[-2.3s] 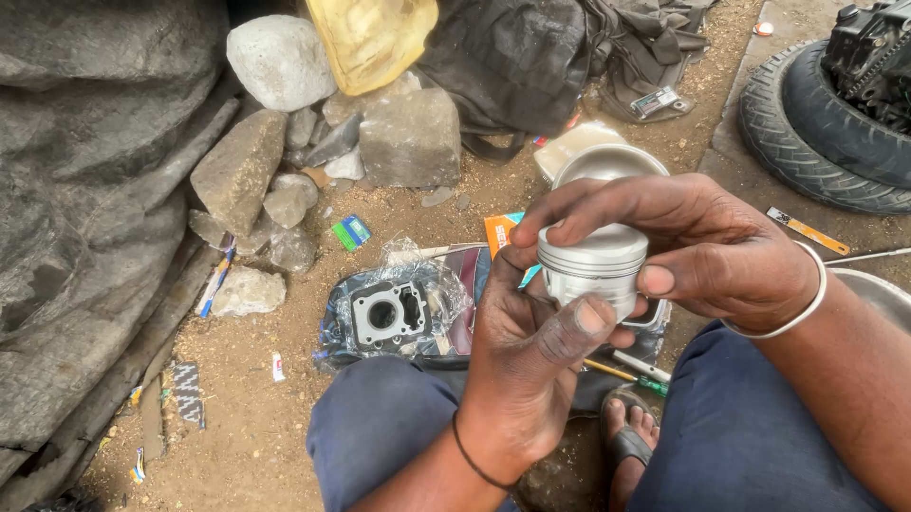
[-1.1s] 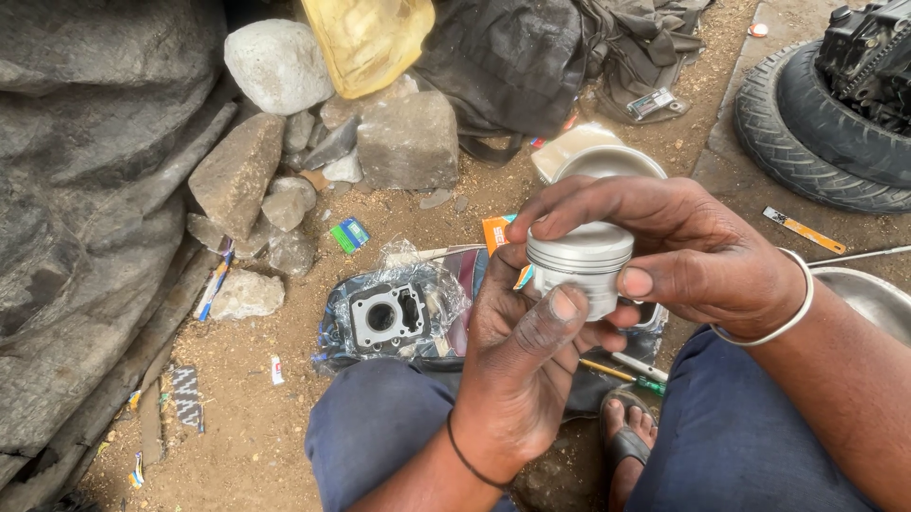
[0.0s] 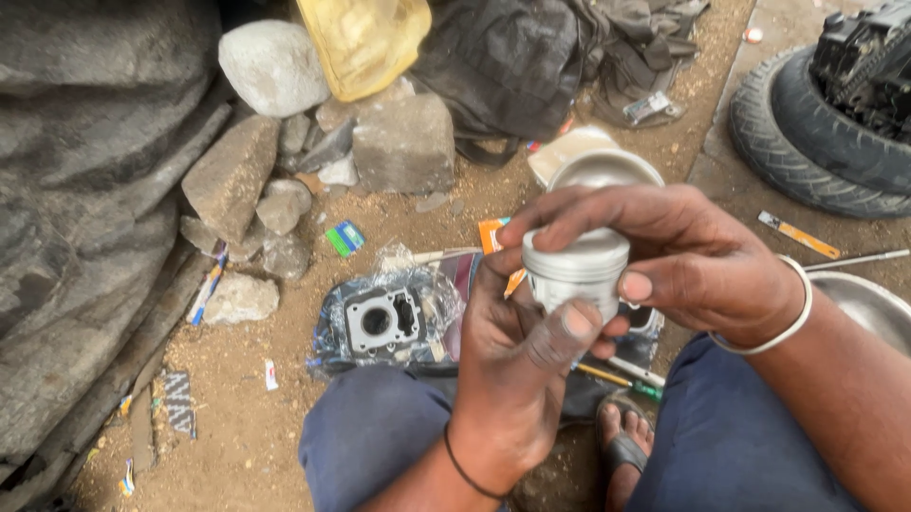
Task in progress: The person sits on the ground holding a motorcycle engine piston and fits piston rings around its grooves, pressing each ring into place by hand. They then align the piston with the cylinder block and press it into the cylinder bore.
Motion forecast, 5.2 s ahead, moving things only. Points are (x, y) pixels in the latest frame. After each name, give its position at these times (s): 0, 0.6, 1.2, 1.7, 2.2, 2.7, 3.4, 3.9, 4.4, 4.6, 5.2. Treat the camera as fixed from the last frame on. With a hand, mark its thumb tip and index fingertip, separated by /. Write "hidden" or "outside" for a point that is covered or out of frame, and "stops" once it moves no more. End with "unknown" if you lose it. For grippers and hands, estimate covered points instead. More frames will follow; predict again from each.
silver engine piston: (575, 273) (570, 270) (582, 269) (574, 261) (580, 263) (583, 266) (576, 258) (558, 236) stops
thin metal piston ring: (575, 256) (570, 254) (584, 259) (576, 253) (583, 255) (585, 252) (579, 242) (566, 219) stops
left hand: (581, 305)/(552, 245) (585, 307)/(540, 248) (560, 310)/(534, 244) (543, 297)/(515, 274) (535, 297)/(519, 285) (543, 292)/(519, 273) (556, 289)/(507, 234) (592, 284)/(510, 204) stops
right hand: (634, 280)/(554, 250) (616, 275)/(551, 250) (613, 307)/(560, 248) (610, 309)/(554, 240) (617, 314)/(559, 243) (634, 289)/(569, 238) (631, 277)/(565, 230) (606, 256)/(565, 201) (611, 267)/(564, 209) (617, 266)/(568, 203) (609, 258)/(571, 199)

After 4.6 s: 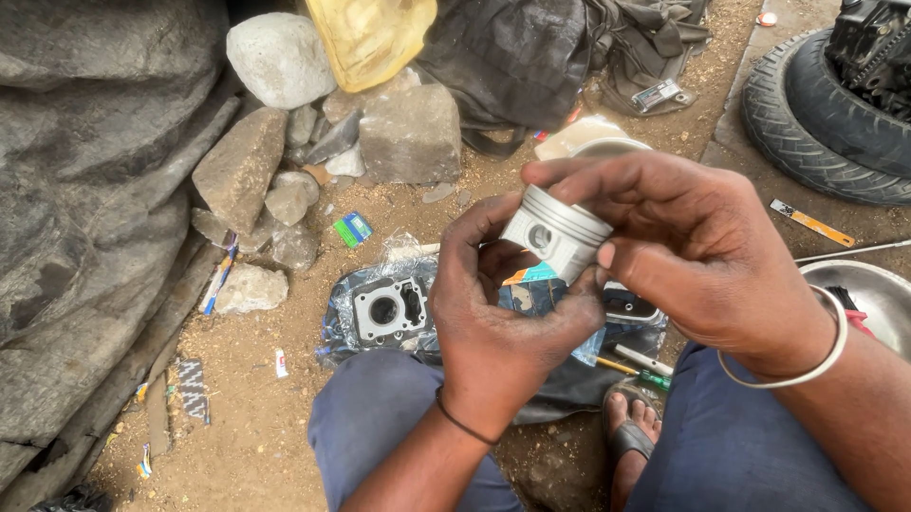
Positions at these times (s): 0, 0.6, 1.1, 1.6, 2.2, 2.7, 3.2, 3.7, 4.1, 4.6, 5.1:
silver engine piston: (555, 233) (555, 231) (556, 229) (556, 229) (561, 230) (565, 227) (568, 229) (567, 227) (567, 229) (572, 229) (594, 262)
thin metal piston ring: (565, 215) (564, 213) (566, 212) (566, 210) (571, 210) (578, 207) (584, 205) (588, 204) (589, 203) (592, 208) (612, 253)
left hand: (595, 277)/(513, 201) (591, 281)/(511, 198) (595, 278)/(510, 197) (596, 279)/(510, 198) (603, 280)/(511, 200) (605, 284)/(518, 204) (606, 285)/(514, 198) (595, 282)/(517, 200) (591, 282)/(518, 200) (583, 280)/(514, 204) (593, 311)/(523, 222)
right hand: (614, 258)/(564, 194) (605, 249)/(566, 190) (610, 249)/(569, 190) (610, 250)/(570, 191) (618, 251)/(574, 193) (618, 250)/(581, 191) (625, 247)/(589, 190) (622, 248)/(584, 192) (618, 253)/(584, 196) (621, 261)/(591, 203) (638, 317)/(572, 211)

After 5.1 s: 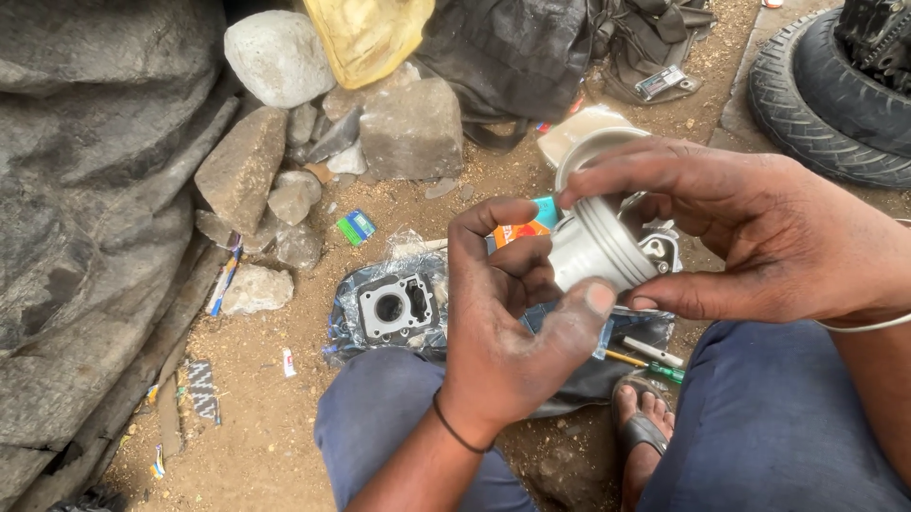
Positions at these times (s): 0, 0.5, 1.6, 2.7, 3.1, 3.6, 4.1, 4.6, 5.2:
silver engine piston: (598, 249) (591, 259) (271, 331) (293, 304) (304, 300) (403, 274) (425, 266) (457, 274) (453, 269)
dark metal piston ring: hidden hidden hidden hidden hidden hidden (482, 345) (496, 358) (598, 276)
thin dark piston ring: hidden hidden hidden hidden hidden hidden (478, 341) (483, 358) (448, 331)
left hand: (597, 299)/(523, 209) (569, 253)/(557, 211) (244, 329)/(296, 282) (261, 308)/(308, 274) (268, 303)/(316, 268) (359, 264)/(394, 261) (382, 254)/(428, 249) (418, 258)/(471, 256) (414, 272)/(462, 235)
right hand: (643, 304)/(574, 196) (638, 300)/(572, 201) (566, 357)/(566, 346) (540, 323)/(547, 324) (534, 343)/(545, 341) (559, 299)/(555, 290) (535, 351)/(502, 331) (536, 349)/(509, 332) (641, 295)/(616, 270)

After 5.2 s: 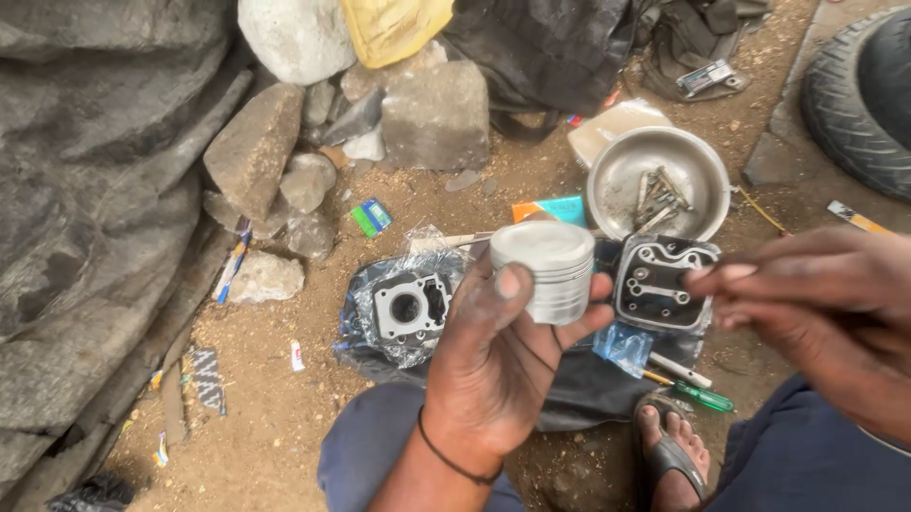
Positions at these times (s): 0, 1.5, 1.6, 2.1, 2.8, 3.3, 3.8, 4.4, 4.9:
silver engine piston: (545, 269) (546, 247) (548, 248) (560, 256) (596, 286) (587, 292) (562, 286) (551, 270) (581, 260)
dark metal piston ring: (697, 282) (651, 264) (656, 263) (693, 266) (632, 267) (602, 273) (576, 272) (556, 251) (594, 241)
thin dark piston ring: (537, 341) hidden hidden hidden hidden (552, 351) (567, 352) hidden hidden
left hand: (510, 272)/(546, 227) (588, 313)/(508, 201) (588, 313)/(508, 202) (598, 323)/(525, 207) (570, 316)/(602, 222) (533, 261)/(581, 225) (518, 250)/(586, 263) (589, 280)/(538, 236) (609, 287)/(573, 212)
right hand: (752, 308)/(723, 277) (648, 347)/(656, 303) (651, 353)/(657, 304) (656, 366)/(678, 336) (706, 329)/(684, 281) (658, 306)/(623, 260) (615, 310)/(598, 263) (584, 260)/(577, 252) (638, 276)/(631, 257)

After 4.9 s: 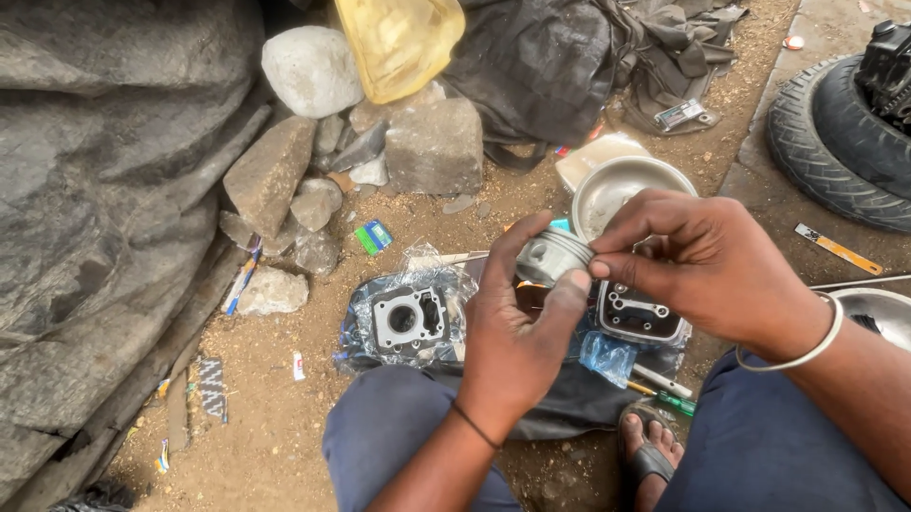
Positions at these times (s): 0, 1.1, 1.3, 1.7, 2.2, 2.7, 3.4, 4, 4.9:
silver engine piston: (552, 260) (550, 263) (552, 260) (552, 258) (540, 254) (544, 254) (549, 261) (532, 256) (528, 258)
dark metal piston ring: (565, 246) (569, 254) (568, 251) (566, 246) (556, 243) (560, 243) (560, 248) (546, 244) (540, 247)
left hand: (576, 282)/(545, 220) (543, 265)/(545, 227) (547, 267)/(544, 224) (540, 261)/(538, 221) (567, 271)/(531, 215) (567, 272)/(533, 215) (569, 270)/(542, 221) (530, 245)/(519, 216) (541, 251)/(516, 225)
right hand: (602, 276)/(596, 260) (596, 285)/(600, 265) (602, 277)/(611, 263) (593, 276)/(600, 256) (590, 272)/(598, 257) (597, 275)/(602, 264) (590, 287)/(597, 266) (582, 281)/(584, 256) (575, 286)/(584, 268)

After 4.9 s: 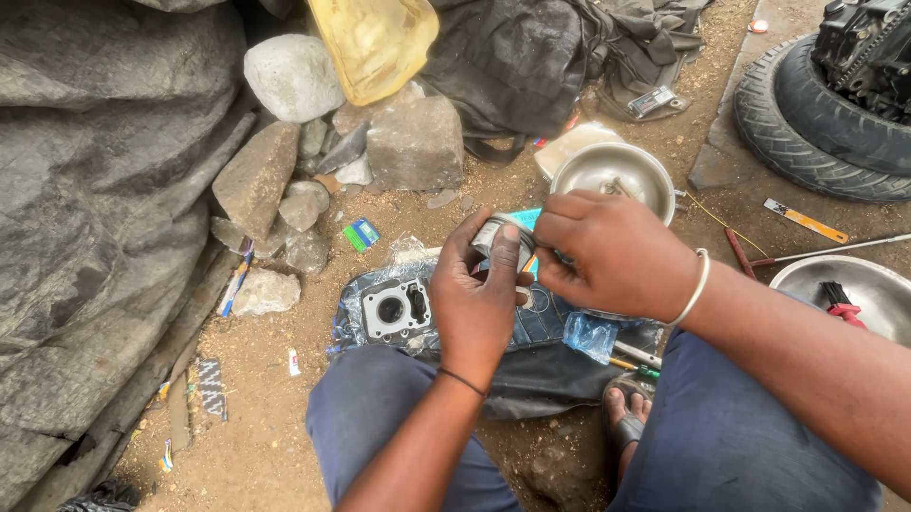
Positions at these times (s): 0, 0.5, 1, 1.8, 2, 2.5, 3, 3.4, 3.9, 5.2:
silver engine piston: (501, 242) (502, 238) (494, 228) (496, 230) (526, 256) (534, 265) (530, 271) (529, 267) (527, 268) (386, 243)
dark metal piston ring: (511, 229) (512, 223) (498, 215) (502, 216) (536, 245) (546, 260) (544, 263) (543, 261) (541, 262) hidden
thin dark piston ring: hidden hidden (509, 281) (508, 286) hidden hidden hidden hidden hidden (386, 294)
left hand: (512, 233)/(490, 211) (505, 228)/(495, 205) (472, 220)/(468, 199) (470, 220)/(465, 191) (491, 220)/(507, 213) (504, 225)/(540, 240) (510, 229)/(539, 237) (505, 223)/(540, 244) (508, 230)/(540, 242) (343, 235)/(373, 231)
right hand: (546, 265)/(554, 247) (536, 253)/(547, 239) (529, 246)/(525, 238) (552, 251)/(545, 221) (579, 290)/(534, 196) (566, 304)/(529, 228) (560, 311)/(526, 227) (558, 305)/(528, 226) (557, 299)/(526, 231) (523, 283)/(528, 276)

